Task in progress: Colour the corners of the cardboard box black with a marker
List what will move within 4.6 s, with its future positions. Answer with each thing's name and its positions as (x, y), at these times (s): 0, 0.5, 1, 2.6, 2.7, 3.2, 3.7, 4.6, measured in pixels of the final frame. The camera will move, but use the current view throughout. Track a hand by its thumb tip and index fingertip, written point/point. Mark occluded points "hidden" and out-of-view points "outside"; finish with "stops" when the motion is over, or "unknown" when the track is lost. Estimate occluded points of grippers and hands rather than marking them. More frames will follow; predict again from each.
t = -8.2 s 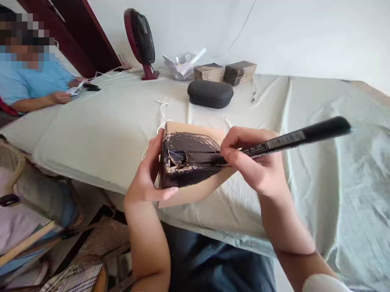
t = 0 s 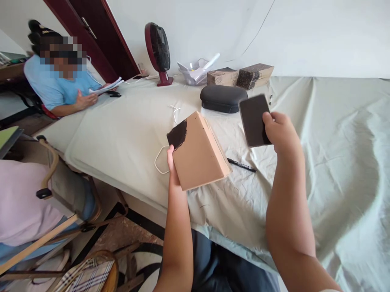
cardboard box with blackened corner: (197, 152) (196, 152) (185, 128) (217, 144) (218, 144) (215, 138) (222, 130) (231, 123)
dark smartphone: (256, 121) (255, 143) (257, 154) stops
left hand: (173, 144)/(191, 144) (170, 145)/(188, 144) (169, 148)/(170, 137) (185, 161)/(183, 147) (186, 164)/(182, 147) (167, 146)/(177, 140) (192, 158)/(172, 131) (191, 147)/(176, 132)
right hand: (260, 114)/(260, 124) (259, 143)/(258, 145) (243, 131)/(239, 131) unknown

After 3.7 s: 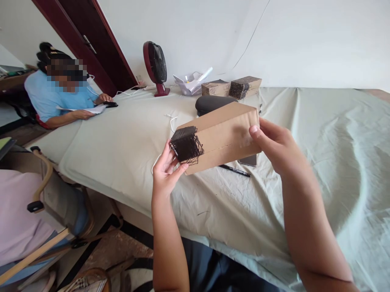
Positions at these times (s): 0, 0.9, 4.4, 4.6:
cardboard box with blackened corner: (214, 138) (222, 131) (199, 176) (200, 181)
left hand: (188, 164)/(169, 139) (187, 154)/(173, 141) (154, 169)/(168, 144) (158, 160)/(172, 142)
right hand: (247, 124)/(241, 114) (251, 126)/(243, 116) (223, 162)/(205, 163) unknown

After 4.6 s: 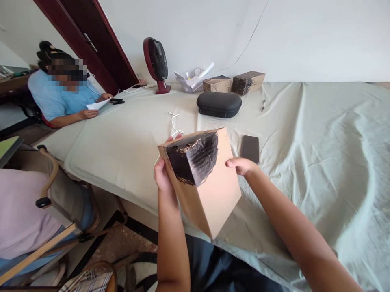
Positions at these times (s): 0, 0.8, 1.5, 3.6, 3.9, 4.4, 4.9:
cardboard box with blackened corner: (201, 178) (214, 169) (200, 164) (209, 167) (210, 168) (208, 173) (221, 176)
black marker: hidden hidden hidden hidden (265, 132) (239, 165) (261, 195)
left hand: (159, 157)/(173, 139) (185, 172)/(182, 144) (166, 159)/(167, 142) (179, 155)/(183, 139) (182, 156)/(185, 139) (183, 156)/(187, 137) (202, 190)/(201, 147)

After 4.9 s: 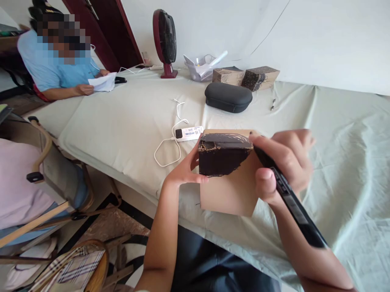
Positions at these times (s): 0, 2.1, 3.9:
cardboard box with blackened corner: (228, 170) (245, 177) (190, 160)
black marker: (288, 195) (250, 100) (248, 162)
left hand: (208, 182)/(209, 138) (212, 190)/(213, 136) (168, 150)/(177, 148)
right hand: (255, 167)/(245, 140) (222, 127)/(237, 138) (248, 167)/(245, 160)

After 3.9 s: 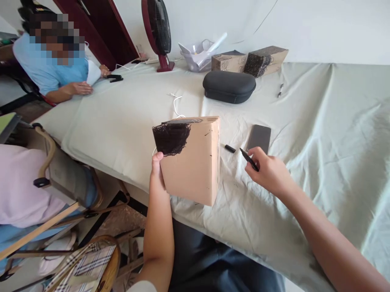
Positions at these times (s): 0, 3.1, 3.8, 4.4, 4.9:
cardboard box with blackened corner: (188, 160) (191, 135) (225, 121) (228, 138) (220, 137)
black marker: (250, 160) (244, 169) stops
left hand: (162, 151)/(173, 148) (161, 143)/(173, 135) (191, 153)/(178, 154) (173, 184)/(195, 169) (152, 133)/(181, 133)
right hand: (250, 164)/(247, 156) (229, 137)/(220, 143) (274, 115)/(259, 102) (288, 134)/(291, 82) (332, 148)/(298, 118)

